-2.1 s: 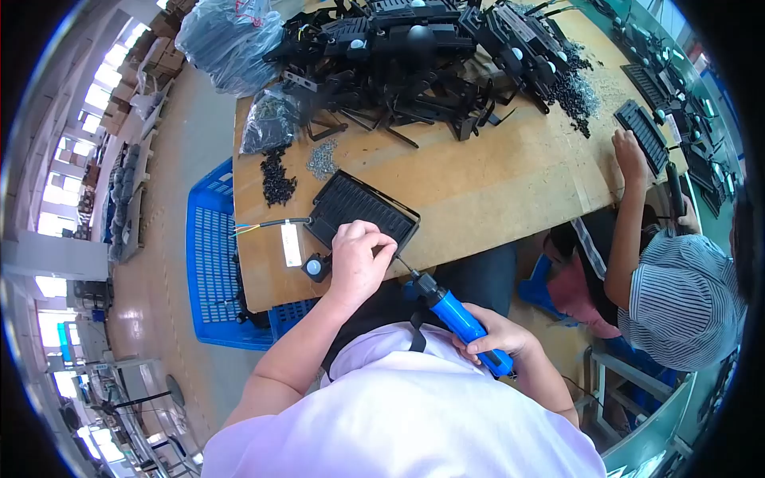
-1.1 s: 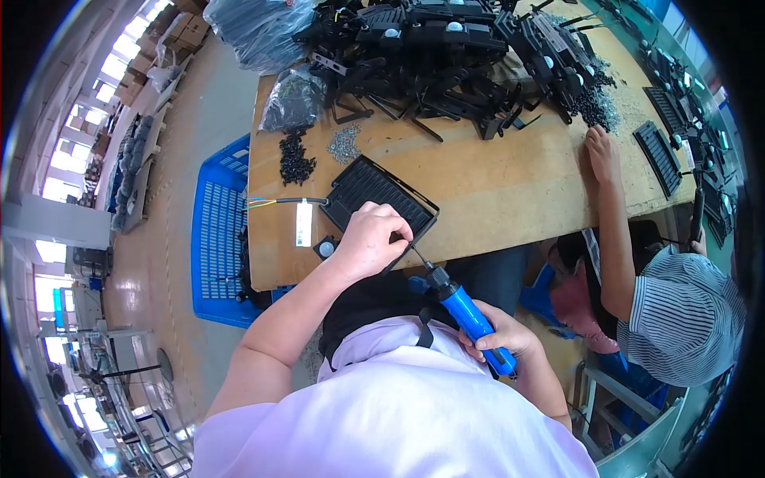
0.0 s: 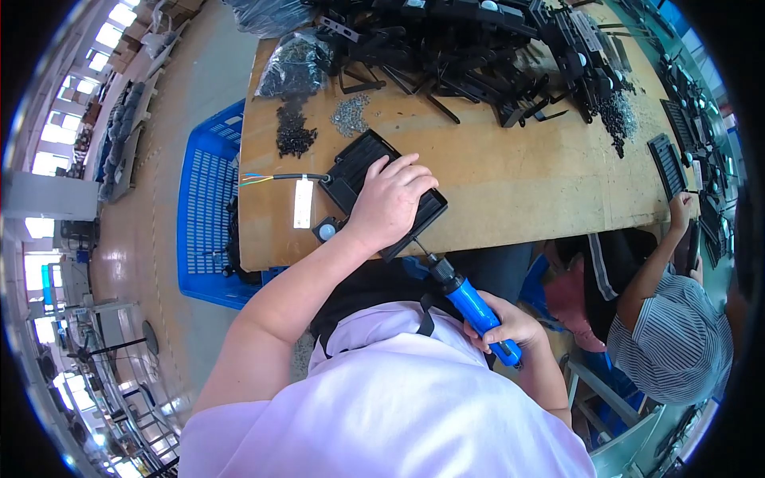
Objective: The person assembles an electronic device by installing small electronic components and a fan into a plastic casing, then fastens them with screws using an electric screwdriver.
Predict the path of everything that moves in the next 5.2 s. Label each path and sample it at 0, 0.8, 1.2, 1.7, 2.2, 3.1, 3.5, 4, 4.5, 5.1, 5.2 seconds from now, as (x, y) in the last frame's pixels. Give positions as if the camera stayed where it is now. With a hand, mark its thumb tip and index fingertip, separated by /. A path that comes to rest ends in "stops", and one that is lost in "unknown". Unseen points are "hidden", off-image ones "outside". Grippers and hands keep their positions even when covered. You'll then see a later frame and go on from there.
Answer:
blue electric screwdriver: (473, 308) (470, 311) (468, 311) (473, 302) (472, 309) (492, 327) (486, 296) (466, 289) (460, 265) (488, 212) (490, 218)
black floodlight with sensor and bracket: (382, 194) (383, 193) (383, 190) (382, 186) (379, 190) (359, 205) (211, 179) (267, 207) hidden hidden hidden
left hand: (416, 191)/(430, 185) (415, 191)/(430, 186) (416, 192)/(430, 184) (419, 188)/(430, 180) (415, 187)/(429, 178) (389, 187)/(383, 161) (170, 190)/(184, 184) (223, 219)/(231, 220) (223, 165)/(226, 160) outside outside
right hand: (485, 344)/(460, 301) (474, 349)/(457, 310) (472, 342)/(450, 310) (489, 323)/(450, 305) (480, 337)/(450, 303) (489, 358)/(489, 313) (476, 321)/(482, 275) (463, 315)/(472, 272) (450, 289)/(463, 270) (491, 226)/(475, 214) (494, 229)/(474, 214)

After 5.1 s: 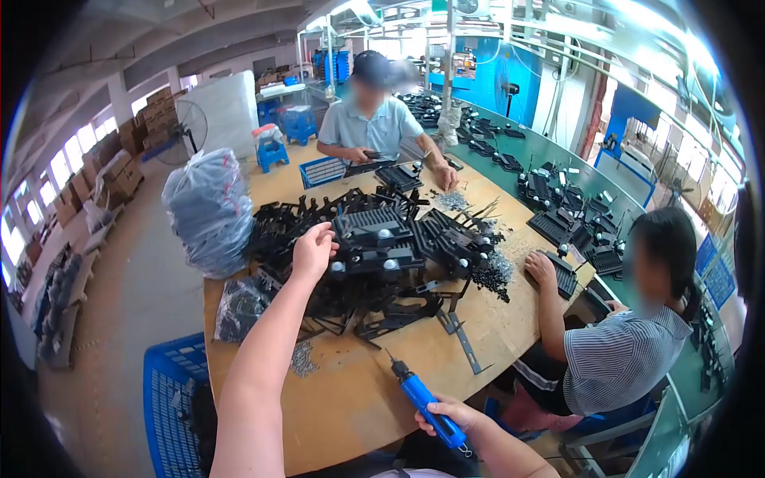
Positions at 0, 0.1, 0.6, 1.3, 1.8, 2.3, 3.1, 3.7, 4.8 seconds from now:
blue electric screwdriver: (423, 399) (427, 402) (430, 402) (430, 405) (452, 424) (480, 432) (486, 448) (494, 458) (481, 442)
black floodlight with sensor: (373, 227) (373, 226) (342, 211) (322, 422) (364, 424) (362, 416) (397, 405) (397, 405) (375, 398)
black U-shaped metal bracket: (464, 343) (464, 343) (464, 343) (464, 343) (464, 343) (464, 343) (463, 339) (486, 368) (352, 425)
left hand: (332, 237)/(331, 229) (349, 236)/(346, 225) (330, 168)/(335, 178) (320, 377)/(320, 389) (381, 381)/(366, 363) (409, 446)/(412, 416) (486, 379)/(482, 367) (532, 406)/(528, 402) (428, 425)/(417, 401)
right hand: (429, 407)/(416, 403) (432, 408)/(415, 404) (441, 405)/(414, 403) (438, 407)/(418, 403) (451, 436)/(440, 416) (482, 442)/(472, 425) (484, 458)/(474, 443) (489, 456)/(479, 439) (485, 449)/(473, 434)

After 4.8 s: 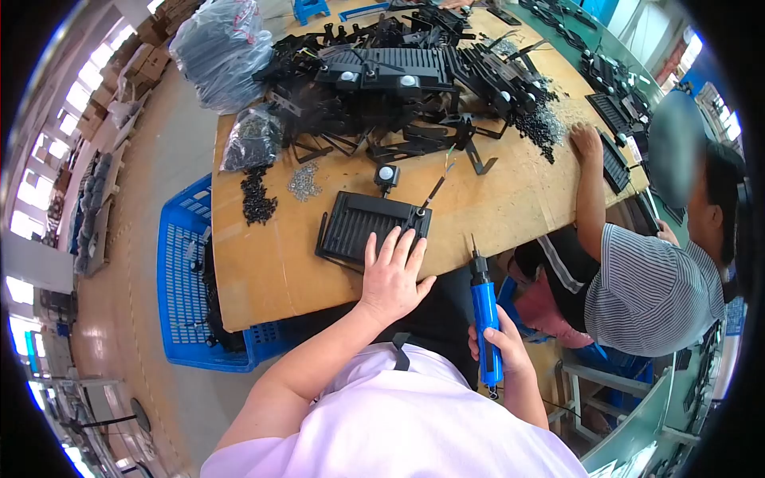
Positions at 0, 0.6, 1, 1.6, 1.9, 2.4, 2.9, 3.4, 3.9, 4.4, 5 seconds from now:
blue electric screwdriver: (485, 320) (487, 320) (485, 316) (481, 310) (478, 312) (467, 307) stops
black floodlight with sensor: (375, 231) (378, 231) (378, 232) (373, 232) (354, 242) (357, 233) stops
black U-shaped metal bracket: (349, 265) (367, 264) (370, 267) (345, 264) (309, 267) (321, 269) (322, 263) (321, 258) (323, 262) (329, 257) (308, 244)
left hand: (430, 279)/(422, 243) (390, 294)/(387, 273) (390, 280)/(396, 274) (416, 274)/(405, 235) (375, 302)/(372, 258) (295, 242)/(297, 238) (297, 226)/(298, 225) (302, 216)/(304, 217) (348, 301)/(341, 230) (365, 295)/(349, 230) (308, 183)/(303, 174)
right hand: (486, 332)/(480, 307) (486, 333)/(479, 305) (484, 329)/(478, 302) (481, 326)/(476, 302) (477, 327)/(474, 302) (465, 320)/(465, 300) (467, 318)/(467, 296) (464, 317)/(465, 297) (467, 317)/(466, 297) (466, 319)/(464, 295) (468, 320)/(462, 304)

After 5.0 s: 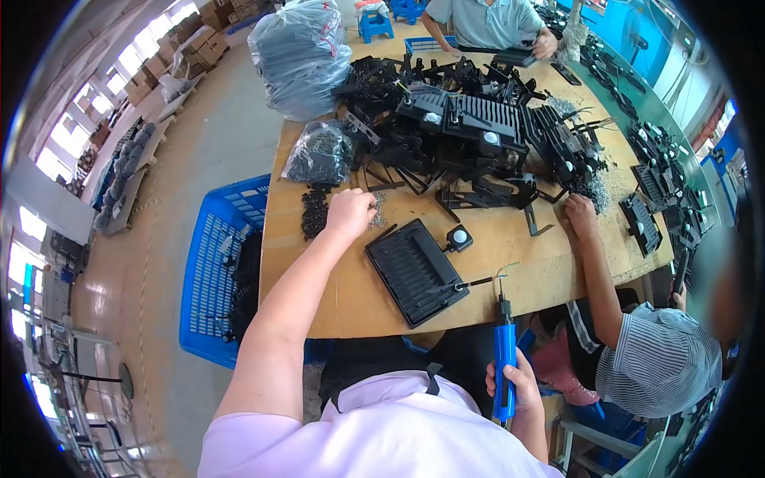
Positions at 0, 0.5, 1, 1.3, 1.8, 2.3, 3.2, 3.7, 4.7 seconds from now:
blue electric screwdriver: (504, 356) (503, 356) (499, 360) (502, 361) (492, 390) (483, 390) (497, 399) (498, 402) (498, 390)
small black screw: hidden hidden hidden hidden (431, 304) (442, 318) (457, 327) (460, 328) (465, 318)
left hand: (374, 212)/(371, 203) (331, 224)/(328, 217) (339, 221)/(336, 219) (337, 218)/(334, 215) (421, 299)/(428, 298) (439, 315)/(445, 312) (450, 326)/(457, 324) (456, 328)/(463, 325) (463, 313)/(467, 313)
right hand: (507, 368)/(500, 352) (505, 367)/(501, 350) (499, 367)/(496, 350) (499, 373)/(497, 350) (495, 429)/(484, 377) (486, 435)/(474, 374) (518, 430)/(478, 392) (515, 443)/(478, 387) (516, 430)/(483, 378)

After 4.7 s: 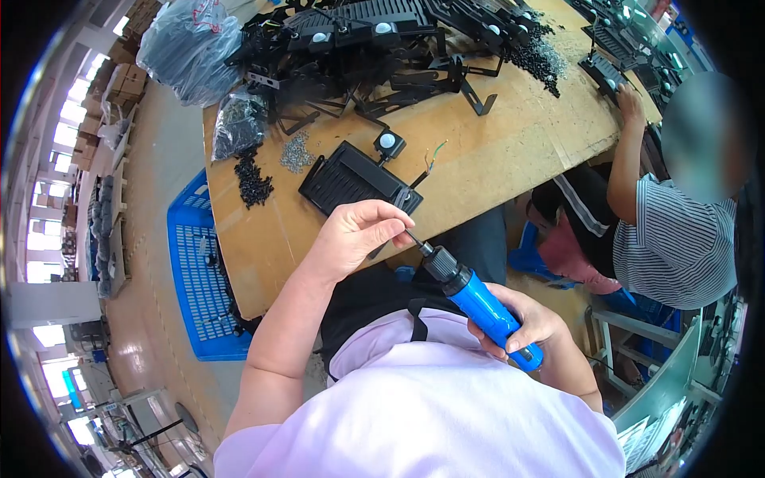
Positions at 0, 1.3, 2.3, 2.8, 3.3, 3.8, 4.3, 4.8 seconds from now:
blue electric screwdriver: (480, 306) (469, 297) (463, 294) (465, 292) (471, 292) (482, 291) (506, 241) (452, 136)
black U-shaped metal bracket: (317, 207) (327, 217) (325, 219) (322, 230) stops
left hand: (399, 224)/(409, 223) (390, 239)/(387, 233) (384, 241)/(381, 231) (386, 238)/(382, 233) (399, 253)/(408, 243) (343, 240)/(342, 225) (289, 235)/(276, 218) (286, 239)/(275, 223)
right hand: (512, 356)/(462, 294) (475, 331)/(453, 280) (469, 334)/(450, 278) (465, 330)/(451, 269) (470, 325)/(458, 270) (483, 325)/(467, 271) (496, 283)/(499, 213) (467, 164)/(452, 116)

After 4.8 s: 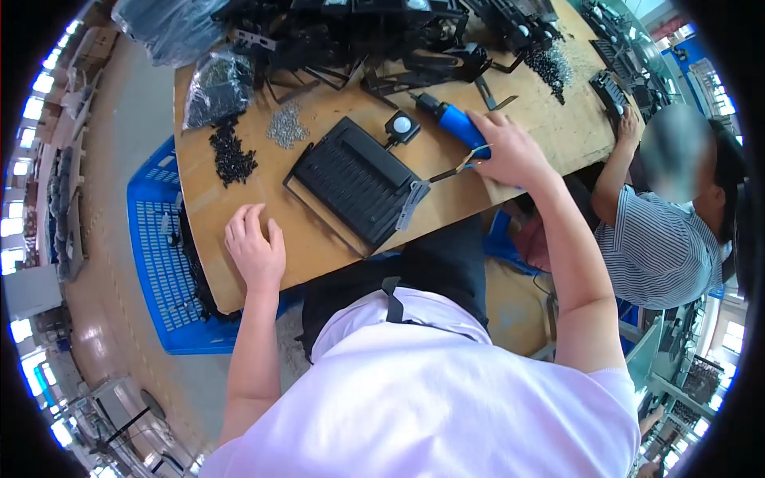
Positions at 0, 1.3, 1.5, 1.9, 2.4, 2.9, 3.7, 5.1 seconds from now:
blue electric screwdriver: (463, 128) (485, 141) (485, 141) (485, 141) (485, 141) (485, 141) hidden hidden
stacked blue plastic stools: hidden (444, 343) (441, 352) (450, 357) (453, 362) (439, 376) (431, 373) hidden
left hand: (272, 224)/(261, 206) (271, 226)/(272, 203) (272, 228)/(273, 202) (275, 232)/(280, 204) (277, 232)/(279, 201) (274, 231)/(279, 199) (337, 301)/(337, 297) (345, 263)/(346, 256)
right hand: (479, 160)/(471, 109) (465, 339)/(468, 339) (480, 359)/(486, 362) (476, 357)/(481, 357) (488, 384)/(485, 385) (483, 408)/(479, 404) (487, 410)/(483, 406) unknown

